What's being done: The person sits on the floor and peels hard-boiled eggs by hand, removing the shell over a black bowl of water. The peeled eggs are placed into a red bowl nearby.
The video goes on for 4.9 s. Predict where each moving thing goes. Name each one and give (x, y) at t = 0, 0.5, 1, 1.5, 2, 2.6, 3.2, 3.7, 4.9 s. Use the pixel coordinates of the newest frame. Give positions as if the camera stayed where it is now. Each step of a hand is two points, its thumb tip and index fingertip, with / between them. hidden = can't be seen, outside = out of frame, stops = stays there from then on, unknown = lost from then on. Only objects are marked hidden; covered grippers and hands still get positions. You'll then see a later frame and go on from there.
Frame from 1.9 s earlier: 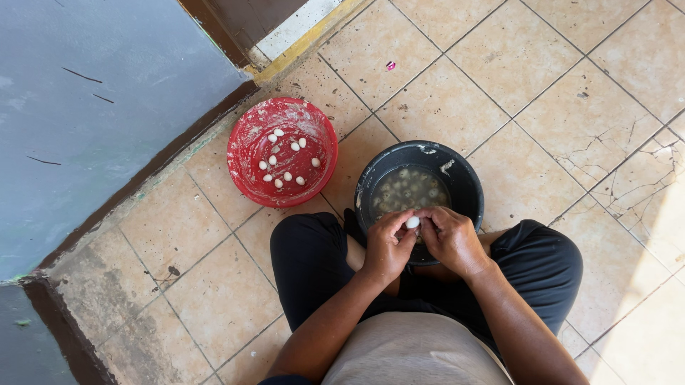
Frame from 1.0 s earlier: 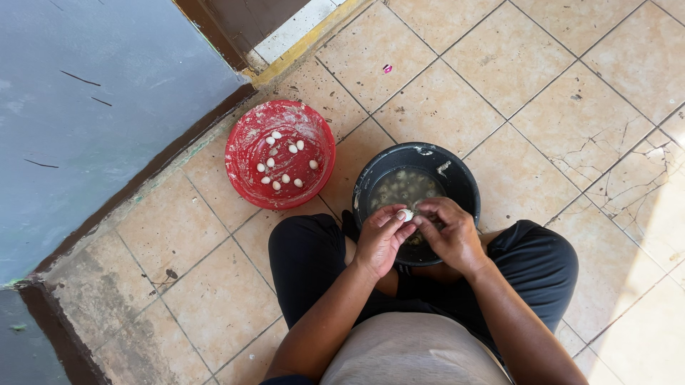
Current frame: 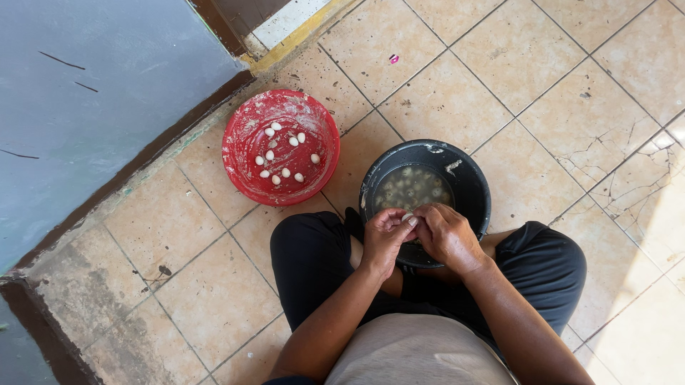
small quail egg: (410, 218) (401, 212) (276, 149) stops
left hand: (414, 219)/(412, 214) (401, 219)/(403, 208) (308, 164)/(299, 153) (395, 214)/(394, 202) (414, 208)/(414, 198) (409, 205)/(410, 196) (413, 218)/(418, 209) stops
right hand: (417, 220)/(420, 212) (432, 204)/(429, 199) (414, 194)/(407, 185) (403, 217)/(401, 202) (418, 204)/(411, 202) (424, 208)/(421, 198) (426, 218)/(428, 210) (424, 220)/(427, 215) (424, 218)/(423, 209)

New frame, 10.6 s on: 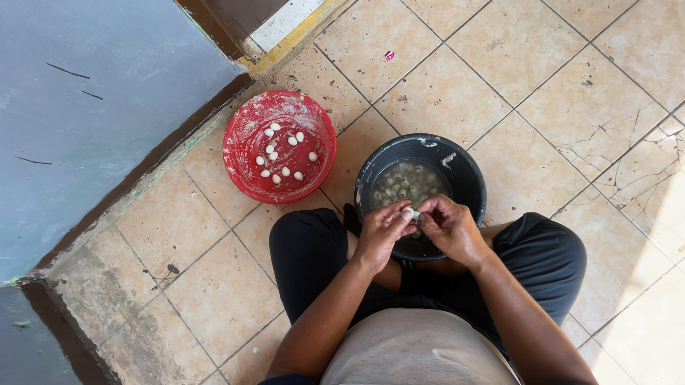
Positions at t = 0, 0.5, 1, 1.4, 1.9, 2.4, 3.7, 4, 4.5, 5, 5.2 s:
small quail egg: (410, 213) (405, 213) (406, 218) (408, 216) (410, 215) (408, 206) (346, 193) (286, 173) (299, 130) stops
left hand: (407, 214)/(411, 203) (405, 215)/(410, 204) (409, 219)/(413, 206) (413, 221)/(413, 206) (409, 218)/(416, 206) (411, 216)/(410, 197) (341, 182)/(349, 181) (278, 162)/(280, 159) (411, 196)/(410, 179) (403, 215)/(405, 200) (413, 208)/(413, 190)
right hand: (422, 217)/(421, 212) (417, 215)/(417, 206) (413, 219)/(412, 210) (414, 215)/(418, 208) (430, 204)/(428, 198) (416, 213)/(417, 202) (429, 198)/(429, 190) (420, 201)/(415, 193) (416, 229)/(411, 221) (406, 229)/(410, 220) (407, 226)/(408, 215)

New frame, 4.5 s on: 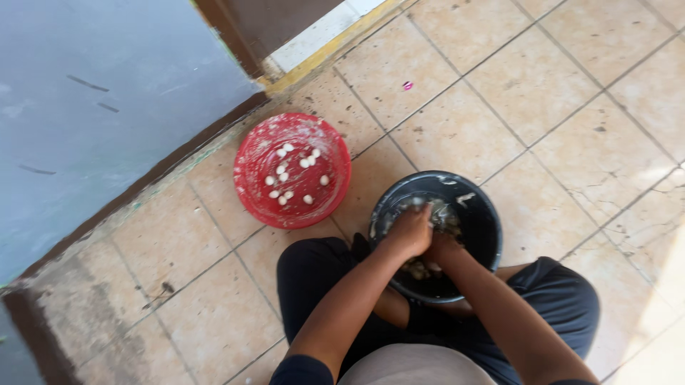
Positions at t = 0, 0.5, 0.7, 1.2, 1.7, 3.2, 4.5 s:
small quail egg: hidden hidden hidden (434, 229) (435, 233) (438, 247) (434, 241)
left hand: (426, 225)/(426, 206) (415, 242)/(417, 226) (428, 238)/(429, 218) (423, 232)/(422, 222) (435, 241)/(434, 224) (434, 244)/(437, 238) (431, 244)/(430, 231)
right hand: (426, 257)/(421, 247) (416, 255)/(420, 245) (418, 253)/(419, 241) (432, 233)/(433, 222) (444, 242)/(444, 232) (449, 248)/(445, 240) (442, 247)/(442, 238)

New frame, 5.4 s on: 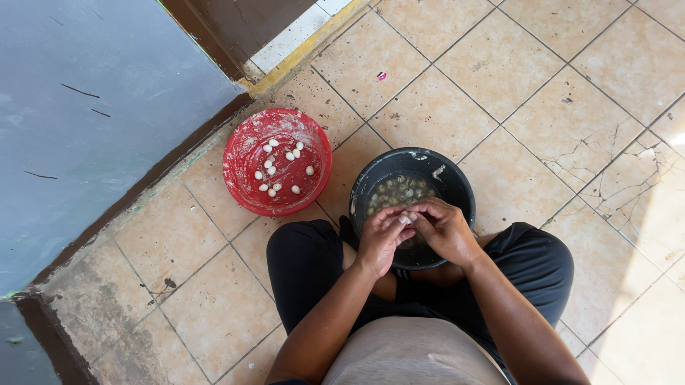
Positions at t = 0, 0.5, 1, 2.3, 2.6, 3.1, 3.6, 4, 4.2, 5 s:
small quail egg: (408, 217) (412, 221) (406, 216) (396, 219) (398, 222) (398, 225) (337, 191) (268, 165) stops
left hand: (404, 217)/(407, 210) (402, 219)/(410, 211) (399, 216)/(401, 210) (389, 214)/(401, 215) (394, 217)/(406, 220) (396, 222)/(404, 217) (337, 186)/(335, 178) (340, 190)/(335, 178) (392, 229)/(393, 221) (386, 226)/(388, 219)
right hand: (413, 219)/(410, 210) (420, 212)/(417, 205) (432, 200)/(429, 198) (436, 200)/(432, 195) (401, 226)/(396, 215) (393, 227)/(388, 212) (419, 226)/(418, 223) (406, 199)/(409, 191) (411, 222)/(412, 213) (386, 248)/(380, 236)

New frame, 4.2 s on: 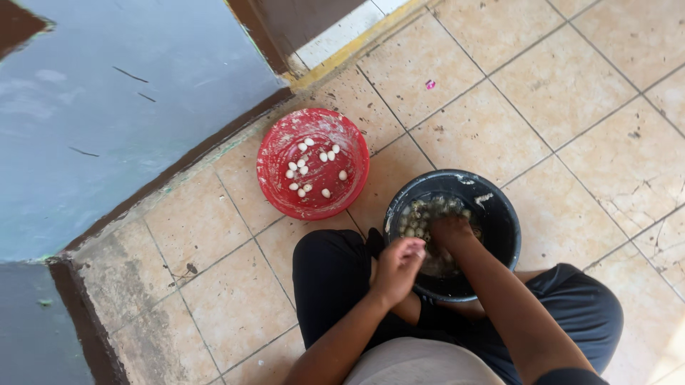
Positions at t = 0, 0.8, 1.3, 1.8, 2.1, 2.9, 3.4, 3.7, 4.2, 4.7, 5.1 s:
small quail egg: hidden hidden hidden hidden hidden (436, 243) (442, 250) (442, 247) (445, 250) stops
left hand: (422, 250)/(423, 240) (417, 246)/(418, 239) (436, 238)/(442, 234) (432, 230)/(436, 225) (429, 236)/(431, 227) (434, 241)/(437, 229) (443, 249)/(444, 239) (432, 242)/(441, 237) (438, 248)/(448, 239) (445, 253)/(449, 242) (439, 251)/(449, 243)
right hand: (439, 239)/(439, 229) (411, 266)/(407, 252) (430, 265)/(429, 259) (426, 260)/(425, 256) (420, 266)/(413, 257) (448, 251)/(448, 245) (448, 252)/(454, 245) (454, 247)/(456, 243) (463, 248)/(462, 241) (454, 252)/(455, 248) (459, 252)/(458, 249)

